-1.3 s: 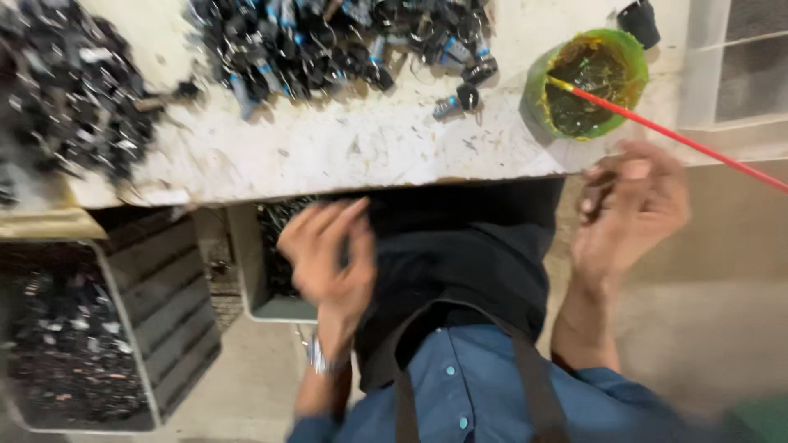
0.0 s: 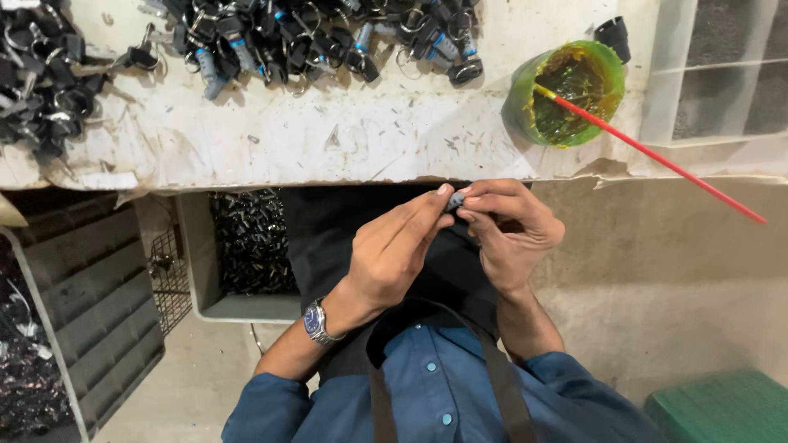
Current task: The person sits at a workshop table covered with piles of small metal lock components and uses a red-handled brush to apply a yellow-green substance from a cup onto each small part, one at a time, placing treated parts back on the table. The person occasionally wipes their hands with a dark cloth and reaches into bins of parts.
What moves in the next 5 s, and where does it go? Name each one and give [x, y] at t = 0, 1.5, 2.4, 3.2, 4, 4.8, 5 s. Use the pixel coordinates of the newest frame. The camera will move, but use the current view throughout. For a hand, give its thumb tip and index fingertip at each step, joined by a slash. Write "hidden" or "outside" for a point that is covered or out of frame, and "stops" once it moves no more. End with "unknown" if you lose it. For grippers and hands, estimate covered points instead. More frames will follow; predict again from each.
red-handled brush: [648, 153] [676, 180] [630, 212] [656, 152] stops
grey-blue lock cylinder with key: hidden hidden hidden hidden hidden [369, 193] [405, 216]
pile of lock cylinders with keys: [320, 34] [320, 34] [320, 34] [320, 34] [232, 54] [200, 68] [200, 68]
left hand: [447, 213]/[445, 187] [451, 216]/[450, 188] [451, 204]/[441, 174] [416, 147]/[416, 103] [302, 130]/[322, 104] [375, 209]/[364, 183] [405, 231]/[410, 203]
right hand: [465, 205]/[474, 199] [711, 202]/[682, 183] [675, 236]/[655, 221] [587, 167]/[579, 158] [451, 190]/[471, 145] [466, 211]/[465, 202] [464, 219]/[466, 214]

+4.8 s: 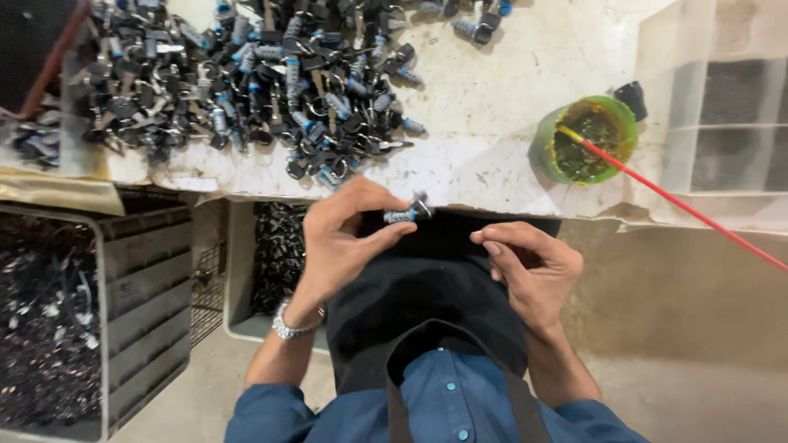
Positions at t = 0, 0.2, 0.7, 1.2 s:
grey-blue lock cylinder with key: [406, 213] [435, 234] [472, 254] [480, 253]
left hand: [410, 227]/[403, 203] [434, 247]/[441, 224] [458, 256]/[476, 259] [470, 260]/[483, 247]
right hand: [491, 240]/[491, 231] [489, 246]/[491, 242] [485, 249]/[499, 243] [490, 252]/[502, 245]

